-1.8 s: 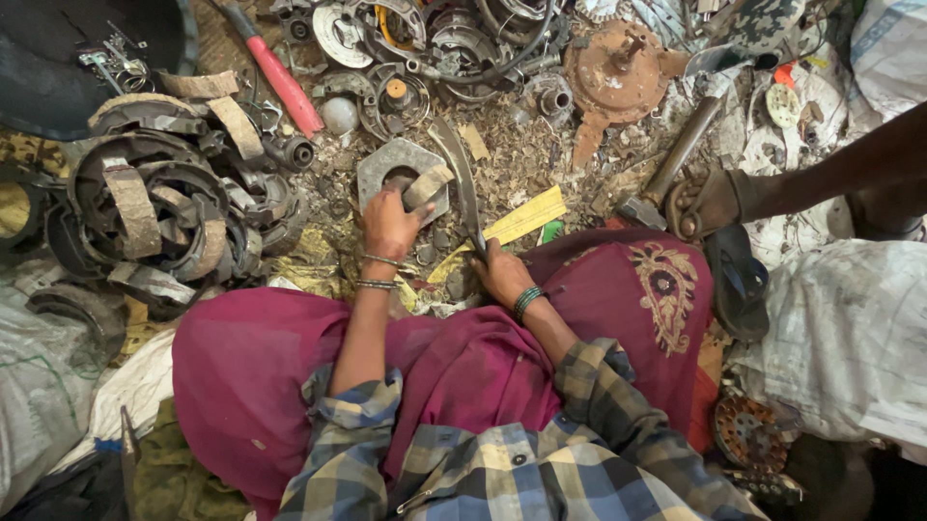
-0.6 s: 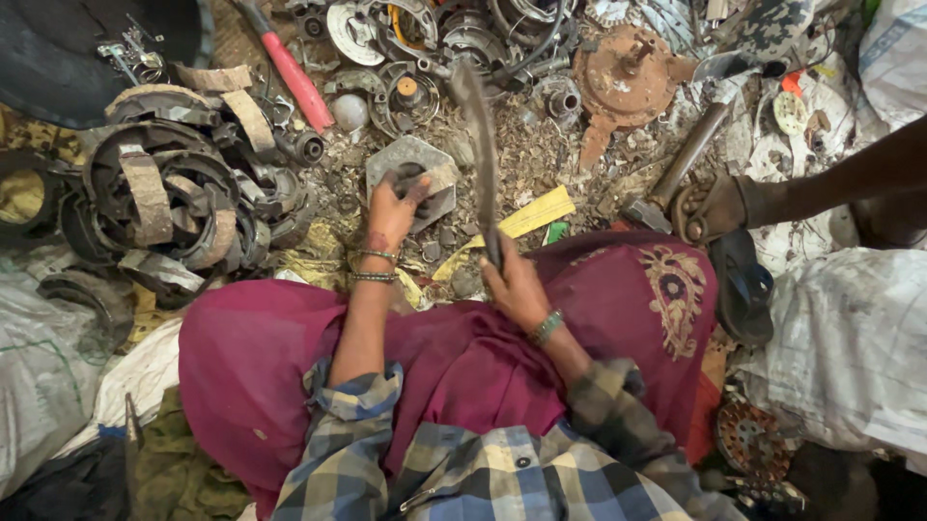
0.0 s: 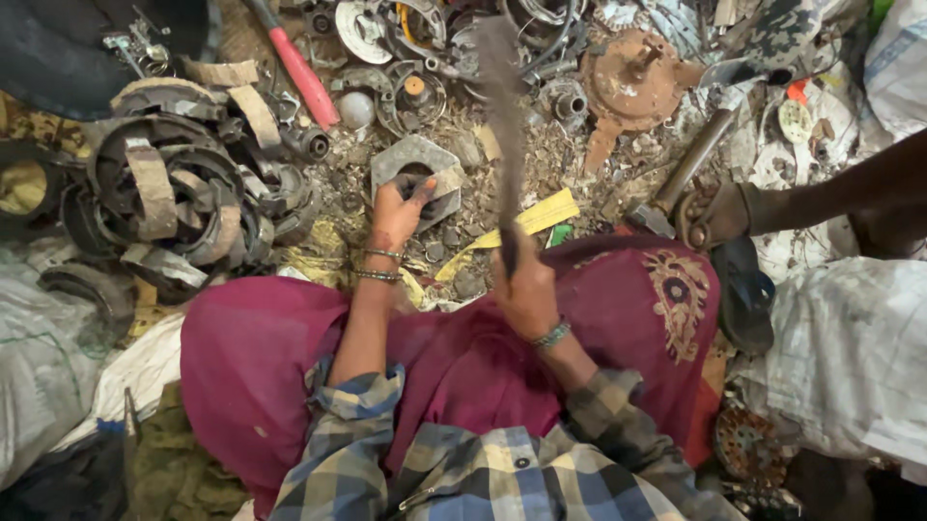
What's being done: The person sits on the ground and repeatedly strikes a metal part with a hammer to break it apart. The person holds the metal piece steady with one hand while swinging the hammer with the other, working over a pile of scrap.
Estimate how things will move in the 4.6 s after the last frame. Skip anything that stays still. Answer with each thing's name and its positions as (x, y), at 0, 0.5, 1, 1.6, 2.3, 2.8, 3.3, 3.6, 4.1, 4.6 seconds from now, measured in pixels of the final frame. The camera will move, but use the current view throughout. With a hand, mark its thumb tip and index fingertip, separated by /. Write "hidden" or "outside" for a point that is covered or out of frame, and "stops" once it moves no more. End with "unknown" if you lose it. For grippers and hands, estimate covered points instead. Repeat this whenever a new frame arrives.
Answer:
curved machete blade: (508, 152) (538, 144) (564, 138) (647, 214) (492, 175) (462, 174) (465, 159) (731, 160) (731, 134) (695, 112)
right hand: (500, 259)/(519, 229) (508, 257)/(524, 232) (519, 248)/(540, 226) (516, 242)/(533, 225) (498, 249)/(509, 228) (485, 250)/(494, 233) (493, 237)/(503, 221) (542, 221)/(558, 210) (541, 209)/(558, 197) (545, 202)/(563, 194)

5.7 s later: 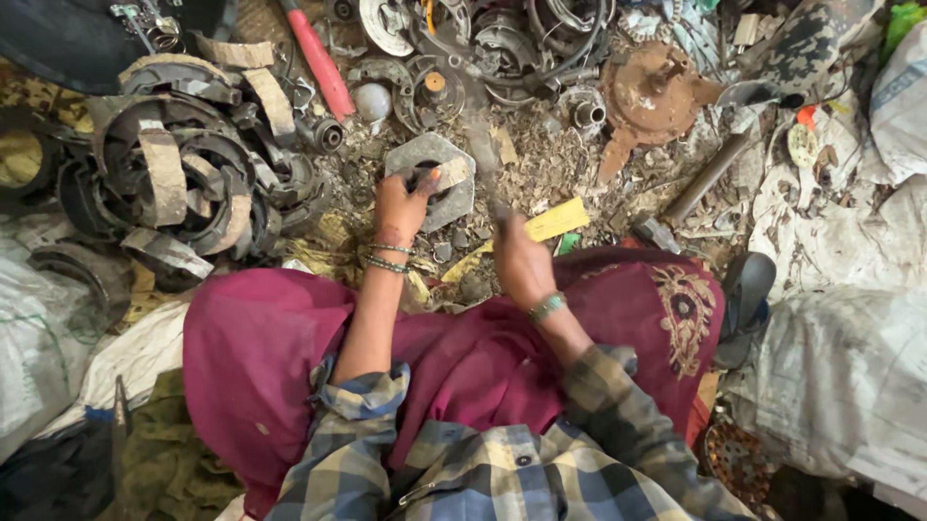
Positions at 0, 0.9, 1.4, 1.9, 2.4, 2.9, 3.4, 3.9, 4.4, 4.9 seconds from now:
curved machete blade: (482, 152) (554, 135) (477, 157) (633, 168) (551, 136) (511, 130) (486, 151) (485, 161) (499, 169) (594, 150)
left hand: (437, 176)/(423, 179) (422, 169)/(419, 172) (429, 183)/(417, 170) (449, 204)/(431, 181) (445, 199)/(425, 178) (435, 194)/(421, 161) (427, 192)/(427, 178) (428, 197)/(432, 178) (425, 193)/(424, 171) (428, 199)/(428, 193)
right hand: (499, 234)/(506, 220) (511, 227)/(532, 213) (490, 250)/(505, 229) (523, 243)/(538, 228) (521, 239)/(538, 225) (513, 233)/(527, 219) (505, 238)/(516, 222) (504, 237)/(515, 217) (507, 240)/(517, 228) (525, 235)/(541, 224)

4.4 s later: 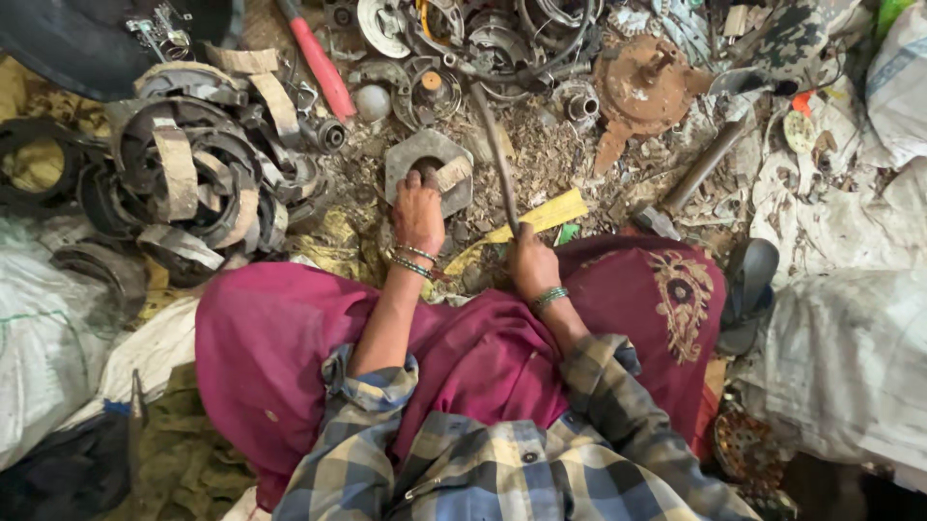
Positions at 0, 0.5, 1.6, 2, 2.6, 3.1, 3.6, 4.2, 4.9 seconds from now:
curved machete blade: (500, 164) (595, 143) (491, 158) (481, 161) (463, 165) (462, 167) (476, 159) (487, 135) (548, 147)
left hand: (426, 189)/(424, 167) (429, 195)/(429, 189) (440, 206)/(428, 186) (453, 181)/(443, 173) (432, 181)/(431, 180) (433, 181)/(433, 182) (435, 179)/(433, 181) (435, 174)/(432, 180) (440, 172)/(434, 176)
right hand: (509, 235)/(518, 223) (527, 229)/(542, 218) (502, 243)/(515, 229) (494, 246)/(507, 228) (491, 244)/(502, 234) (499, 242)/(504, 225) (501, 235)/(511, 218) (500, 232)/(515, 210) (513, 217)/(530, 207)

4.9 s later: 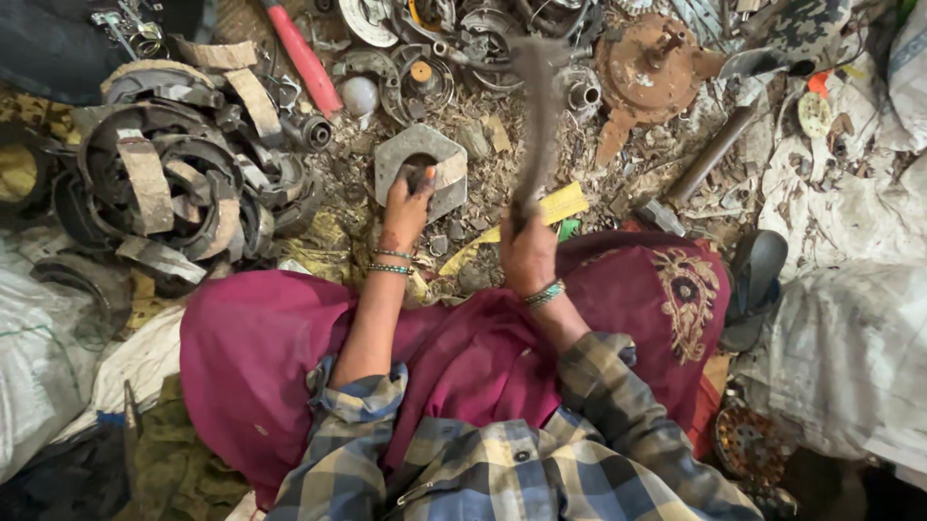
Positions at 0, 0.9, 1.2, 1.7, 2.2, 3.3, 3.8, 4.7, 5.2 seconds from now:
curved machete blade: (540, 142) (537, 167) (481, 148) (491, 149) (490, 139) (589, 144) (590, 151) (538, 158) (522, 178)
brake shoe with tan lining: (449, 171) (434, 180) (429, 170) (441, 184) (444, 186) (443, 187) (443, 182) (439, 182) (343, 146)
left hand: (431, 171)/(426, 175) (420, 196)/(405, 167) (409, 194)/(398, 163) (416, 192)/(416, 188) (416, 203)/(417, 190) (417, 201)/(419, 186) (414, 204)/(418, 199) (419, 202)/(416, 194) (314, 153)/(308, 148)
right hand: (507, 215)/(524, 203) (493, 232)/(513, 225) (491, 237)/(503, 225) (495, 236)/(508, 222) (497, 236)/(513, 219) (517, 231)/(535, 219) (515, 227)/(532, 227) (507, 224)/(516, 221) (509, 226)/(525, 205)

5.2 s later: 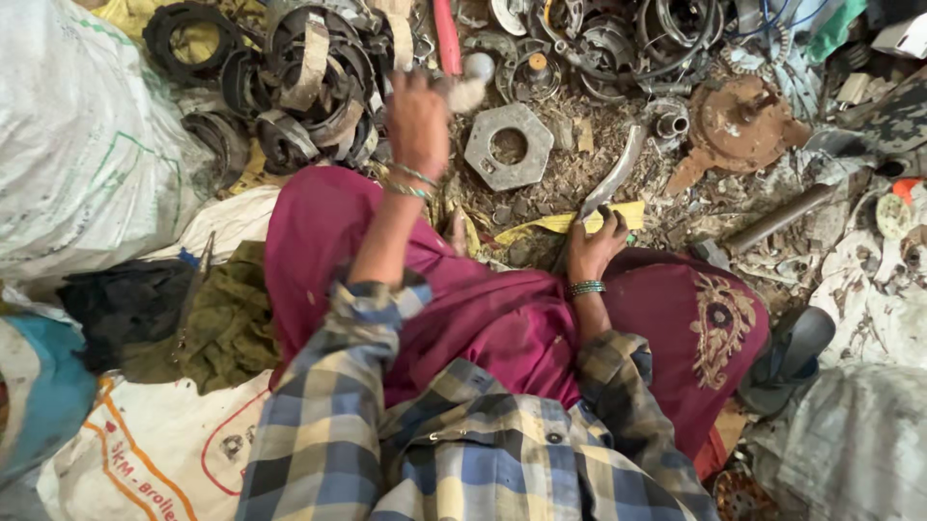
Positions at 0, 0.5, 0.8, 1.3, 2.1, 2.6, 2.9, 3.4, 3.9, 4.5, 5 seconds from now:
curved machete blade: (608, 184) (619, 189) (624, 191) (625, 182) (627, 195) stops
brake shoe with tan lining: (462, 95) (412, 43) (387, 16) (367, 9) stops
silver curved brake shoe: hidden hidden hidden hidden hidden (619, 152) (588, 163) (573, 181) (564, 172) (559, 170) (553, 163)
wooden-handled hammer: (763, 226) (763, 226) (763, 226) (763, 226) (763, 226) (763, 226) (763, 226) (763, 226) (763, 226) (790, 241) (807, 270)
right hand: (578, 225)/(601, 211) (574, 232)/(594, 219) (570, 234)/(591, 223) (565, 231)/(590, 214) (619, 113)/(621, 102) (643, 160)/(634, 153) (641, 196)/(645, 184) (741, 221)/(747, 219) (774, 233)/(780, 227) (772, 248)/(777, 226) (771, 272)/(776, 273)

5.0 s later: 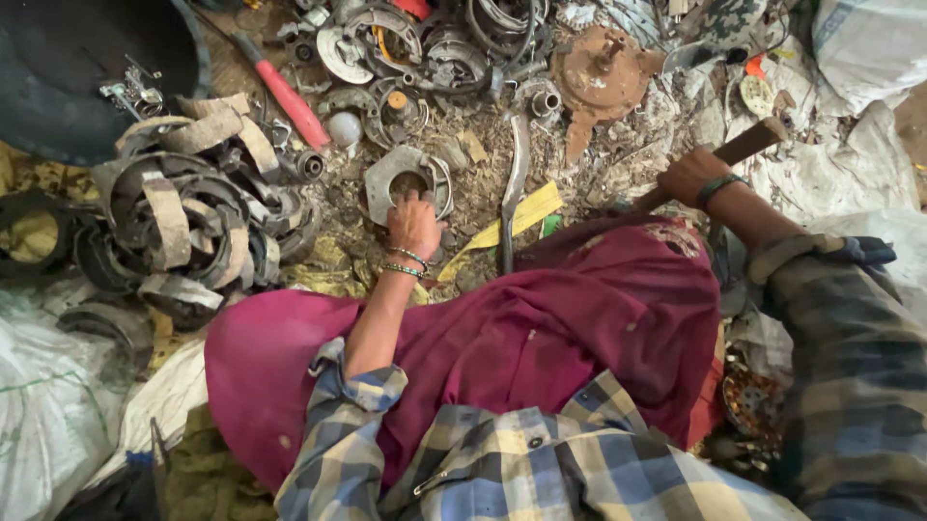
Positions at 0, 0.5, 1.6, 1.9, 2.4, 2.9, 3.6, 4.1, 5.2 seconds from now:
wooden-handled hammer: (695, 171) (605, 149) (507, 163) (568, 135) (582, 115) (498, 211) (480, 209) (527, 170) (506, 180)
left hand: (444, 224)/(427, 204) (425, 209)/(425, 207) stops
right hand: (670, 186)/(675, 185) (613, 159)/(606, 167) (519, 194)/(519, 190) (549, 196)/(542, 189) (569, 180)/(566, 167) (498, 222)/(515, 213) (477, 230)/(490, 223) (514, 208)/(520, 205) (516, 215)/(519, 209)

